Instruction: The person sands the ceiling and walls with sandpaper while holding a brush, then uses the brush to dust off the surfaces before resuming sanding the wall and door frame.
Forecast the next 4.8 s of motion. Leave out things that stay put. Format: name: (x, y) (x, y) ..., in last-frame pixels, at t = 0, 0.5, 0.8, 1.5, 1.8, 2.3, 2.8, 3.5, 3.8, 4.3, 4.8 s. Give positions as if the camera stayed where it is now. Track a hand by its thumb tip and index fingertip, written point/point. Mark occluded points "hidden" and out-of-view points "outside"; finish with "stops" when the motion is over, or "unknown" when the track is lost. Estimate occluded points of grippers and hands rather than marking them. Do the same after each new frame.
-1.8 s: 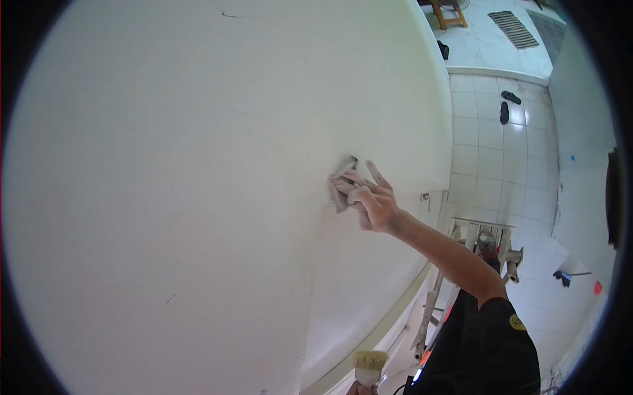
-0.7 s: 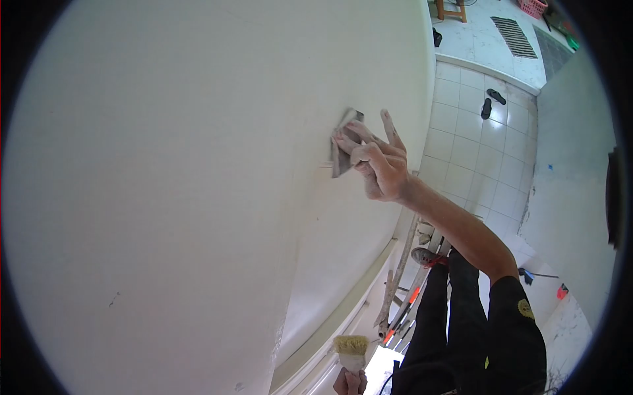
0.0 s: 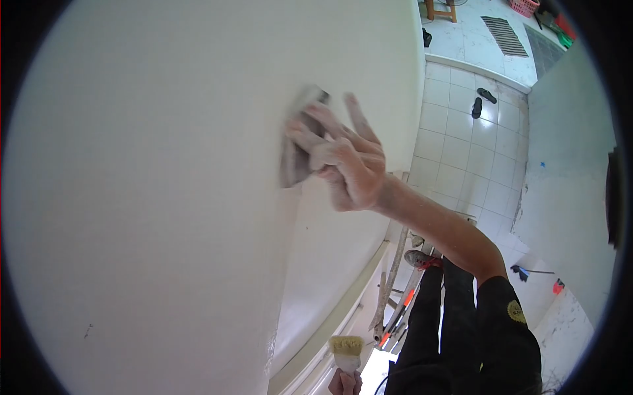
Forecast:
folded grey sandpaper: (302, 136) (315, 192) (360, 193) (343, 148) (336, 152) (355, 148) (326, 140) (363, 146) (337, 150) (353, 144) (363, 145)
white paintbrush with yellow bristles: (346, 357) (350, 361) (344, 360) (353, 357) (351, 358) (351, 360) (361, 362) (360, 361) (364, 358) (357, 353) (360, 352)
left hand: (341, 371)/(350, 373) (343, 376)/(353, 380) (339, 375)/(347, 382) (347, 374)/(357, 377) (344, 373)/(353, 380) (344, 376)/(353, 380) (352, 376)/(361, 382) (353, 376)/(363, 381) (353, 374)/(362, 378) (348, 368)/(355, 375) (350, 368)/(359, 372)
right hand: (312, 158)/(325, 168) (317, 214)/(323, 220) (373, 200)/(369, 201) (350, 158)/(345, 154) (350, 166)/(342, 160) (355, 165)/(349, 151) (349, 153)/(342, 138) (362, 162)/(363, 147) (358, 162)/(351, 152) (368, 159)/(360, 145) (373, 159)/(369, 145)

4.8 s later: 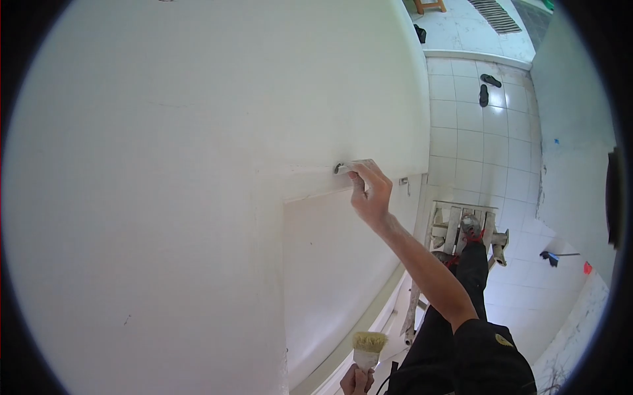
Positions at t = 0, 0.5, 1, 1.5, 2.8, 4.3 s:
folded grey sandpaper: (344, 168) (320, 174) (267, 172) (289, 176) (309, 173) (273, 167)
left hand: (356, 368)/(366, 373) (357, 370)/(367, 376) (363, 373)/(373, 377) (365, 379)/(374, 383) (360, 377)/(370, 382) (367, 368)/(376, 373)
right hand: (357, 178)/(348, 167) (341, 177)/(327, 171) (299, 176)/(283, 170) (320, 177)/(308, 173) (333, 176)/(318, 166) (293, 173)/(276, 179)

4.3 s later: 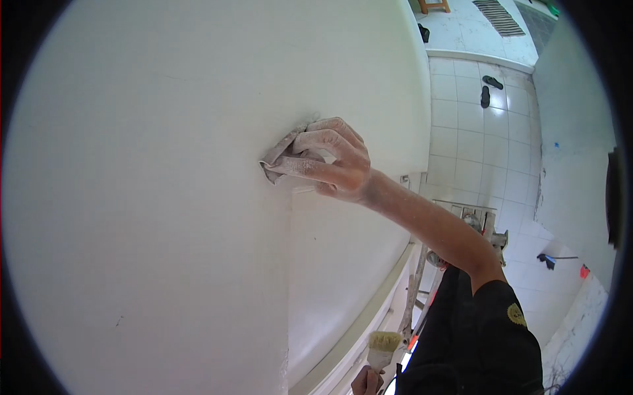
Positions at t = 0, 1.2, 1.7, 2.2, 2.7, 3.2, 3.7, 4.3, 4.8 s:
folded grey sandpaper: (283, 153) (375, 163) (382, 166) (382, 167) (379, 161) (359, 162) (380, 163) (335, 148) (347, 160)
white paintbrush with yellow bristles: (381, 353) (386, 348) (384, 349) (384, 346) (380, 345) (377, 339) (389, 335) (388, 335) (399, 335)
left hand: (371, 369)/(380, 374) (378, 366)/(384, 372) (375, 366)/(381, 372) (376, 363)/(382, 371) (369, 360)/(377, 367) (368, 354)/(376, 360) (379, 350)/(385, 358) (378, 351)/(386, 359) (390, 350)/(396, 359)
right hand: (303, 161)/(286, 166) (378, 179)/(367, 169) (388, 183)/(375, 172) (391, 180)/(383, 174) (383, 175)/(379, 161) (374, 173)/(366, 166) (388, 171)/(385, 165) (347, 171)/(342, 162) (364, 179)/(358, 169)

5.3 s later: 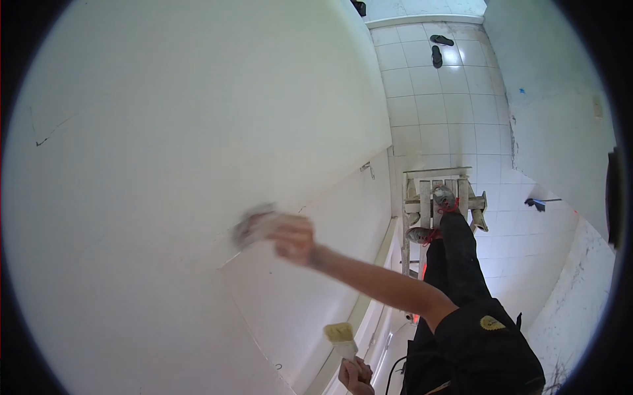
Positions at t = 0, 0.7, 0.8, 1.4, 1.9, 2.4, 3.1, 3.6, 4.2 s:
folded grey sandpaper: (253, 225) (312, 154) (327, 140) (298, 145) (311, 175) (327, 175) (330, 159) (324, 165) (332, 170)
white paintbrush with yellow bristles: (343, 343) (356, 331) (359, 331) (366, 323) (364, 316) (363, 315) (363, 271) (347, 244) (355, 227)
left hand: (346, 361)/(357, 363) (359, 348)/(370, 349) (361, 349)/(372, 351) (367, 340)/(377, 346) (366, 333)/(375, 341) (365, 331)/(374, 337) (367, 282)/(373, 280) (354, 250)/(354, 243) (367, 234)/(365, 228)
right hand: (275, 238)/(264, 235) (323, 163)/(317, 156) (330, 150)/(326, 141) (311, 159)/(304, 146) (326, 183)/(319, 175) (337, 182)/(330, 176) (339, 168)/(333, 159) (330, 177)/(324, 168) (337, 184)/(329, 174)

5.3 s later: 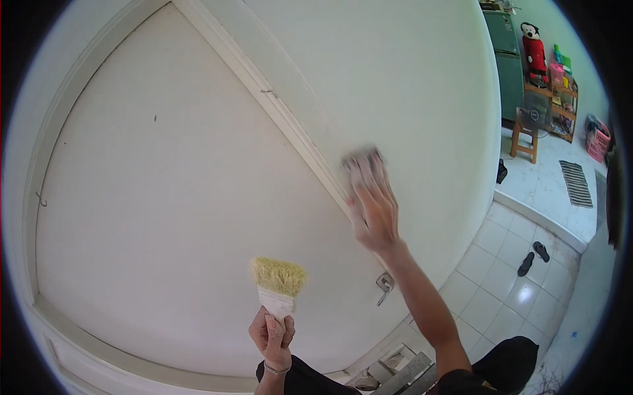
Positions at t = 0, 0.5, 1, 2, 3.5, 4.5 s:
folded grey sandpaper: (363, 161) (346, 161) (380, 202) (380, 190) (392, 209) (395, 201)
left hand: (271, 317)/(279, 325) (263, 326)/(281, 321) (263, 323)/(275, 331) (265, 323)/(279, 321) (273, 319)/(282, 323) (285, 318)/(293, 314)
right hand: (354, 198)/(353, 166) (336, 197)/(329, 161) (365, 234)/(370, 206) (366, 219)/(370, 195) (391, 221)/(394, 215) (392, 216)/(399, 202)

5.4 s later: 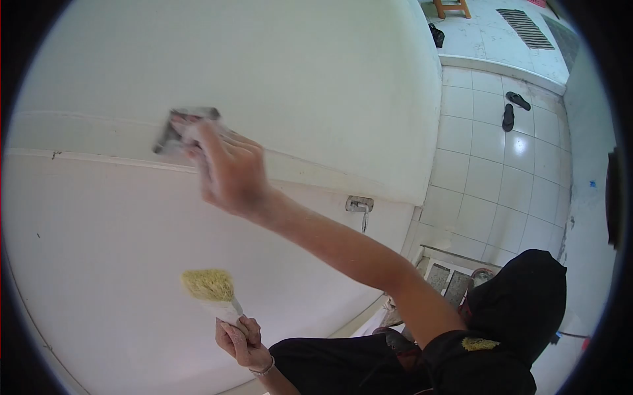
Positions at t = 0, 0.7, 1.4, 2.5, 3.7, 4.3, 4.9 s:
folded grey sandpaper: (185, 128) (321, 174) (357, 177) (379, 173) (380, 185) stops
white paintbrush with yellow bristles: (219, 299) (217, 305) (216, 305) (217, 296) (216, 302) (246, 320) (257, 335)
left hand: (226, 328)/(236, 317) (225, 334)/(234, 323) (225, 333)/(231, 320) (230, 326)/(246, 330) (230, 327)/(242, 317) (248, 328)/(257, 345) (245, 338)/(257, 347)
right hand: (201, 148)/(199, 149) (331, 186)/(330, 183) (362, 182)/(362, 180) (381, 176)/(381, 177) (382, 189)/(383, 187) (386, 192)/(384, 192) (382, 193)/(381, 194)

